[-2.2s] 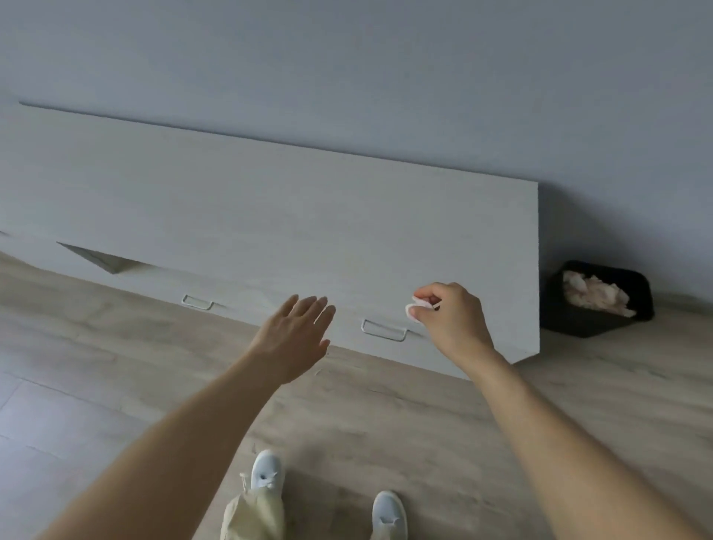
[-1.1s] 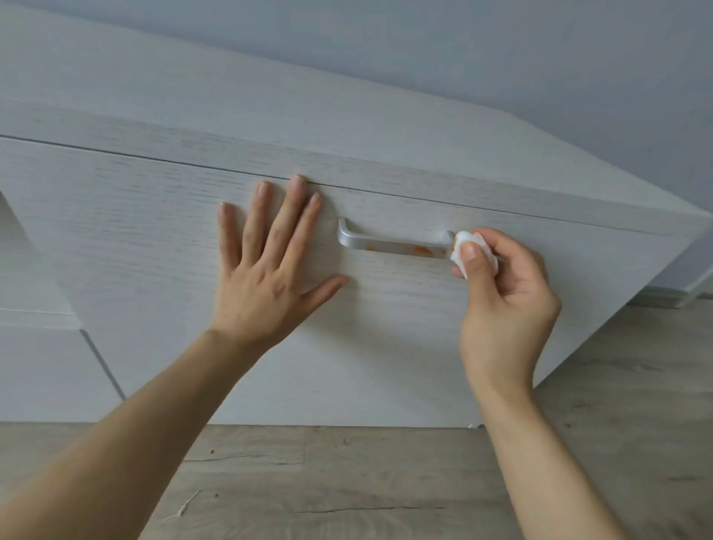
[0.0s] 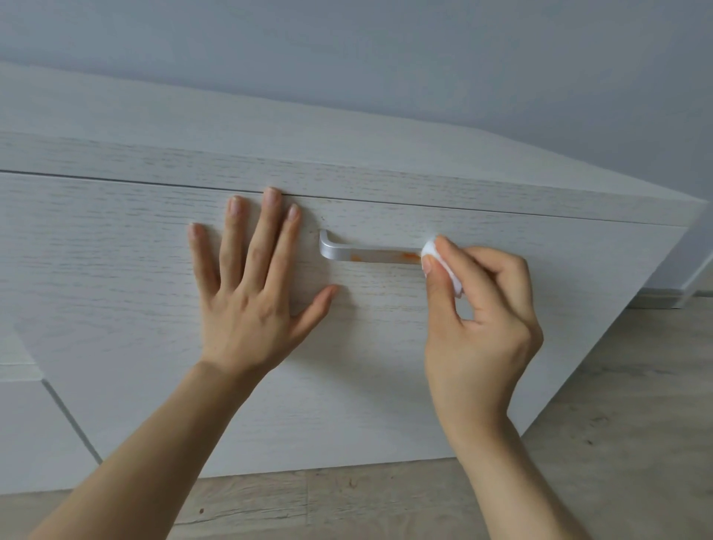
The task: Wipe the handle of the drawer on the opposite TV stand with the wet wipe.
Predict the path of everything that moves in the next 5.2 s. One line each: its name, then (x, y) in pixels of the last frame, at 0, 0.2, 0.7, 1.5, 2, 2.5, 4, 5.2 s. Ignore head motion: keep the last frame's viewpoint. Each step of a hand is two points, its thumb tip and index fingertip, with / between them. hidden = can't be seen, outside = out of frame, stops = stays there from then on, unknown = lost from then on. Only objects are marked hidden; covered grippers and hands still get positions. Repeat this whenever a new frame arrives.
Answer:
folded white wet wipe: (441, 264) (433, 264) (427, 263) (385, 255) (422, 266) (435, 267) (332, 278) (370, 246)
right hand: (443, 261)/(450, 242) (434, 263)/(442, 243) (426, 262)/(436, 243) (398, 251)/(395, 238) (415, 268)/(426, 245) (439, 269)/(458, 246) (335, 269)/(344, 261) (360, 234)/(364, 221)

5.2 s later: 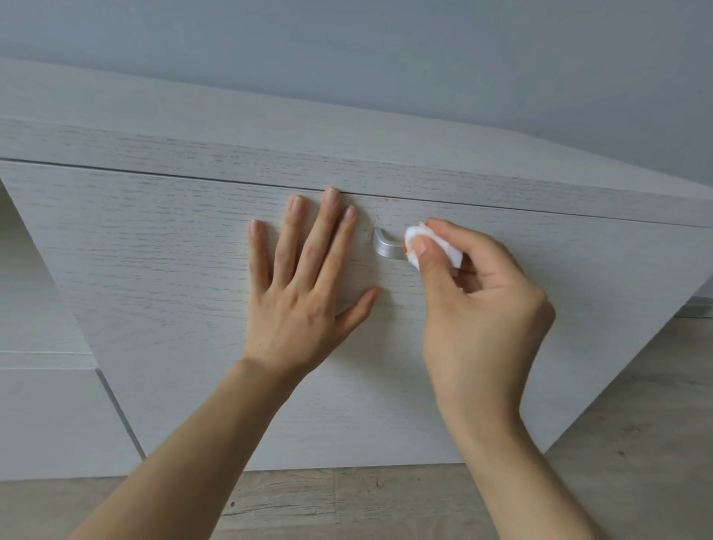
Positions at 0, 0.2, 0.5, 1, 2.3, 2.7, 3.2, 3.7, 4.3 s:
folded white wet wipe: (430, 245) (384, 240) (342, 315) (271, 359) outside outside outside outside outside
left hand: (371, 270)/(339, 201) (350, 273)/(327, 207) (288, 300)/(260, 229) (143, 401)/(131, 332) outside outside outside outside outside
right hand: (421, 234)/(424, 220) (381, 231)/(379, 219) (343, 312)/(339, 297) (259, 352)/(257, 341) outside outside outside outside outside

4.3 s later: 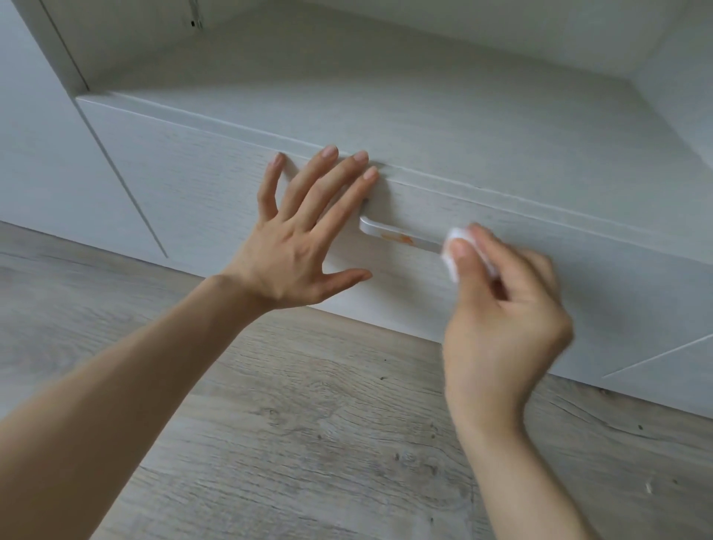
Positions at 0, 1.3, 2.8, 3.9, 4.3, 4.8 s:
folded white wet wipe: (463, 252) (414, 272) (404, 247) (410, 237) (376, 231) (364, 246)
left hand: (375, 255)/(361, 158) (380, 256)/(361, 157) (366, 257)/(357, 159) (353, 253)/(343, 159) stops
right hand: (459, 243)/(479, 217) (418, 263)/(421, 263) (401, 243)/(409, 227) (406, 228)/(415, 202) (370, 222)/(373, 206) (366, 234)/(374, 236)

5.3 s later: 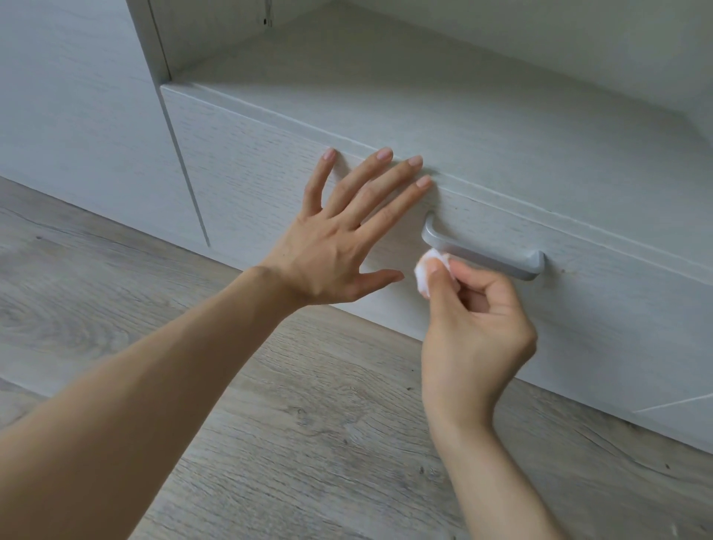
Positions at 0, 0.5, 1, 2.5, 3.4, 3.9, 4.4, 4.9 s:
folded white wet wipe: (432, 271) (447, 266) (533, 294) hidden hidden hidden hidden outside
right hand: (436, 256)/(445, 261) (447, 251)/(456, 258) (538, 281)/(551, 284) unknown

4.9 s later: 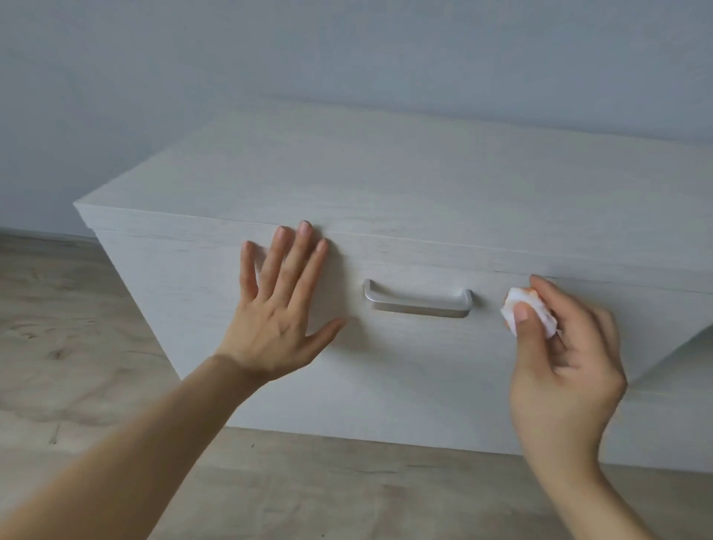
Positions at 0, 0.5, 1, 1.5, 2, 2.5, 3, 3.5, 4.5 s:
folded white wet wipe: (527, 311) (485, 306) (472, 317) (479, 324) (455, 332) (456, 325) (456, 327) (426, 318) (431, 321)
left hand: (344, 309)/(318, 234) (371, 306)/(329, 247) stops
right hand: (527, 309)/(536, 282) (481, 298)/(486, 282) (473, 320)/(488, 299) (474, 317)/(473, 297) (454, 322)/(462, 308) (458, 313)/(462, 302) (451, 318)/(457, 300) (435, 315)/(435, 300) (433, 320)/(440, 303)

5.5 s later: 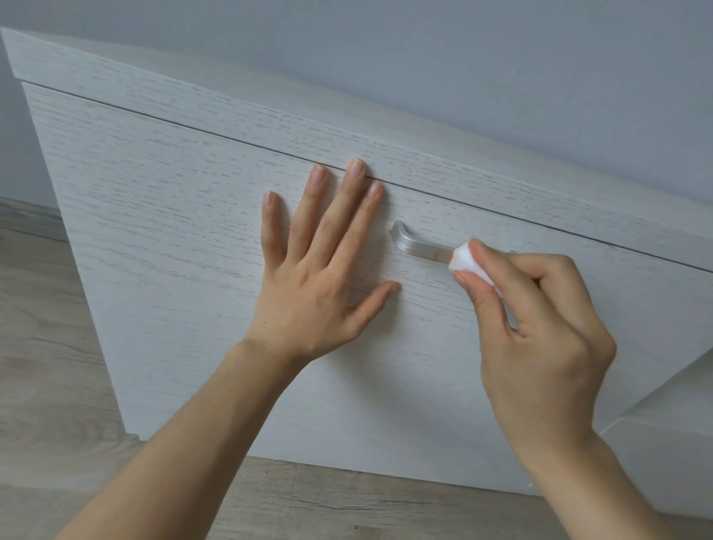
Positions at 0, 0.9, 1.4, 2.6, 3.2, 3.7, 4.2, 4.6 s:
folded white wet wipe: (470, 263) (453, 257) (465, 260) (461, 262) (459, 263) (436, 261) (406, 241) (531, 287)
right hand: (482, 265)/(488, 241) (464, 254)/(465, 240) (477, 256)/(475, 239) (463, 255)/(461, 242) (452, 249)/(455, 236) (435, 243)/(437, 240) (400, 225)/(404, 233) (525, 272)/(531, 264)

